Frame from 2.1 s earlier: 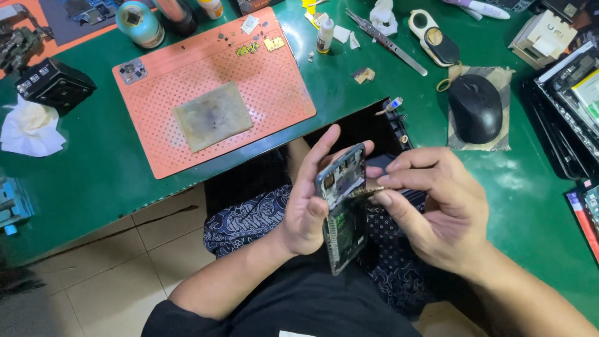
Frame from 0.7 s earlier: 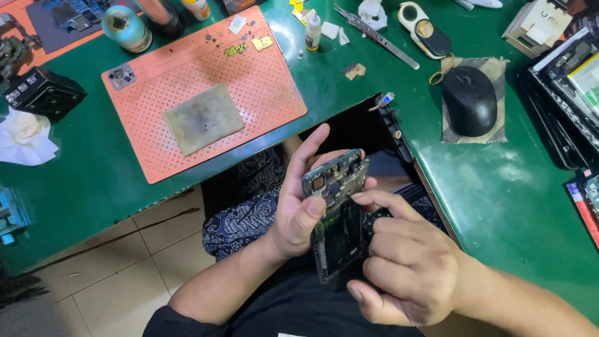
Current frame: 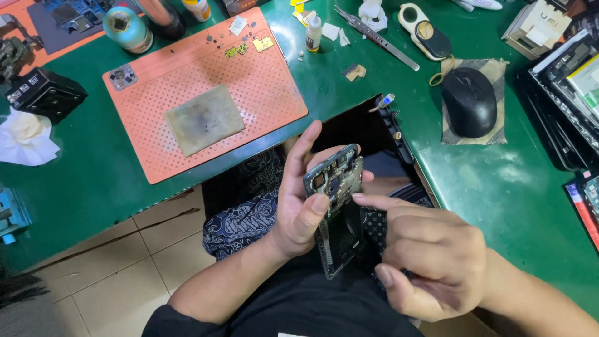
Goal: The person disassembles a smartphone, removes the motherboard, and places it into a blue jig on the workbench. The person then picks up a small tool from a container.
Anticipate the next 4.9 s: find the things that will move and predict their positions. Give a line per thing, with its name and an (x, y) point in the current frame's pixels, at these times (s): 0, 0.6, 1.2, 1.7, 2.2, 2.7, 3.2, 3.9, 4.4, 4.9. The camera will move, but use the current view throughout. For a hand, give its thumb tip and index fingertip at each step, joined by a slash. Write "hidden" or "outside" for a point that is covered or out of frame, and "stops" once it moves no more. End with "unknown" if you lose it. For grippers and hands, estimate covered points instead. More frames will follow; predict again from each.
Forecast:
opened smartphone body: (336, 211) (362, 235) (458, 248) hidden outside outside hidden hidden hidden hidden
phone motherboard: (341, 184) (365, 200) (440, 205) outside outside hidden hidden (341, 211) (259, 207) (221, 153)
left hand: (324, 197)/(316, 129) (341, 209)/(344, 135) (375, 181)/(412, 143) outside outside outside outside (339, 259)/(308, 187) (263, 246)/(219, 206) (225, 188)/(184, 152)
right hand: (382, 268)/(392, 276) (370, 213)/(372, 178) (445, 227)/(440, 194) outside outside unknown

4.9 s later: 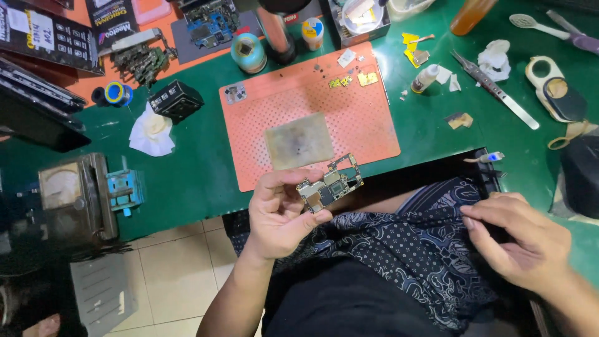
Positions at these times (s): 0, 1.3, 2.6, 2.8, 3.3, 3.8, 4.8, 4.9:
phone motherboard: (330, 184) (287, 169) (289, 169) (287, 172) (300, 158) (303, 148) (359, 125) (372, 123)
blue circuit board jig: hidden hidden hidden hidden outside (23, 214) (26, 219) (26, 219)
left hand: (326, 216)/(300, 179) (277, 194)/(263, 157) (284, 191)/(266, 160) (282, 192)/(266, 158) (122, 229)/(108, 231) (41, 223)/(11, 223) (211, 175)/(211, 166) (246, 157)/(241, 143)
right hand: (467, 221)/(468, 213) (303, 186)/(310, 145) (299, 183)/(308, 159) (297, 188)/(307, 163) (304, 174)/(318, 146) (308, 163)/(320, 140) (355, 151)/(379, 129) (363, 148)/(389, 127)

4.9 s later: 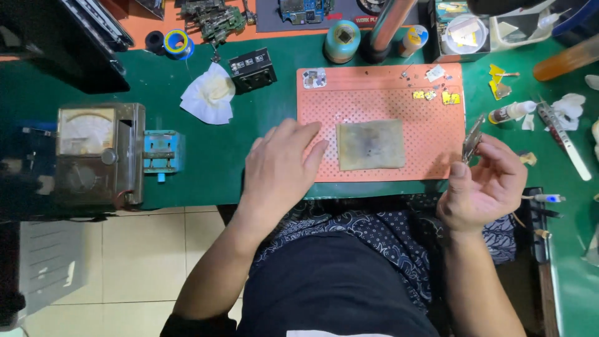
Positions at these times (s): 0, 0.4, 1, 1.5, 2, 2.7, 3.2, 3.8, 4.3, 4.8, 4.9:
phone motherboard: (473, 140) (477, 141) (453, 134) (450, 129) (450, 132) (468, 142) (461, 143) (407, 158) (376, 155) (348, 161) (339, 160)
blue circuit board jig: (37, 157) (37, 157) (37, 157) (26, 156) (162, 150) (376, 140) (366, 148) (392, 137) (375, 131) stops
stained beige pad: (371, 144) (363, 150) (228, 133) stops
left hand: (323, 145)/(317, 129) (325, 146)/(323, 150) outside (51, 183)/outside unknown
right hand: (459, 162)/(487, 148) (467, 161)/(498, 144) (443, 156)/(464, 144) (442, 152)/(469, 135) (443, 154)/(476, 139) (461, 162)/(495, 144) (453, 161)/(490, 144) (390, 180)/(432, 160) (359, 190)/(397, 173) (374, 246)/(378, 189) (381, 233)/(386, 182)

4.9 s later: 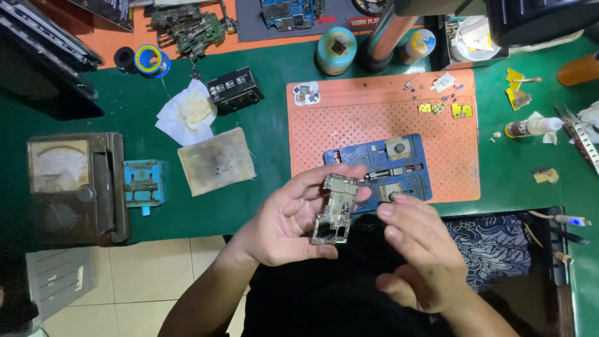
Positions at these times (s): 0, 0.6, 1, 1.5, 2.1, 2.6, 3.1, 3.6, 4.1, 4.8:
phone motherboard: (336, 209) (316, 205) (331, 181) (321, 169) (325, 171) (332, 170) (367, 174) stops
blue circuit board jig: (377, 173) (373, 174) (363, 175) (357, 168) (360, 165) (368, 164) (375, 165) stops
left hand: (335, 258)/(345, 172) (317, 249)/(323, 163) (338, 224)/(324, 141) (335, 197)/(297, 132) (339, 199)/(311, 136) (342, 199)/(315, 127) (365, 203)/(359, 125) (373, 214)/(358, 121) (372, 214)/(355, 117) (372, 211)/(352, 118)
right hand: (385, 290)/(389, 234) (369, 223)/(387, 161) (363, 214)/(383, 141) (350, 207)/(372, 149) (365, 208)/(382, 142) (382, 171)/(383, 163) (394, 171)/(392, 168) stops

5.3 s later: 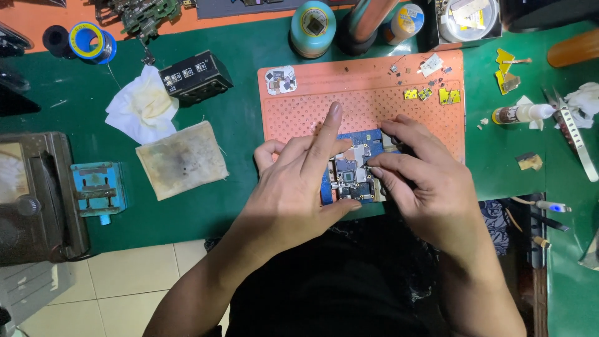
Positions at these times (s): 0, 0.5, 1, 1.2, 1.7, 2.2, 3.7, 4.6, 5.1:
blue circuit board jig: (363, 167) (363, 167) (364, 168) (366, 167) (372, 167) (371, 169) (389, 174) stops
left hand: (358, 210)/(337, 114) (360, 209)/(336, 114) (356, 211)/(339, 116) (357, 211)/(339, 116) (355, 210)/(340, 116) (356, 211)/(339, 117) (368, 220)/(386, 174) stops
right hand: (377, 168)/(373, 161) (379, 168)/(370, 163) (378, 167)/(376, 161) (382, 173)/(379, 166) (403, 184)/(405, 167) (394, 195)/(395, 168) (401, 236)/(422, 246) (512, 102)/(526, 74) (511, 95)/(519, 96)

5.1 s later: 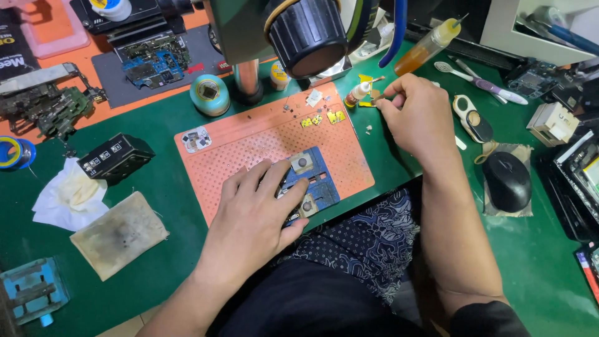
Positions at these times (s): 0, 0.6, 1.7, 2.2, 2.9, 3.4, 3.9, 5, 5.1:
phone motherboard: hidden hidden hidden hidden (269, 207) (267, 201) (269, 200) (259, 237) (266, 237)
blue circuit board jig: (301, 185) (300, 185) (293, 187) (292, 188) (285, 189) (287, 190) (286, 189) (262, 218) (265, 217)
left hand: (303, 226)/(302, 186) (302, 225)/(300, 185) (297, 217)/(291, 193) (294, 214)/(291, 193) (287, 236)/(268, 166) (273, 240)/(245, 167) (279, 229)/(252, 166) (289, 274)/(205, 236) (281, 273)/(209, 246)
right hand: (380, 101)/(386, 101) (385, 106)/(392, 110) (326, 176)/(314, 172) (328, 178)/(315, 173) (334, 181)/(316, 173) (345, 184)/(324, 165) (327, 176)/(325, 169) (285, 298)/(293, 244) (289, 287)/(300, 236)

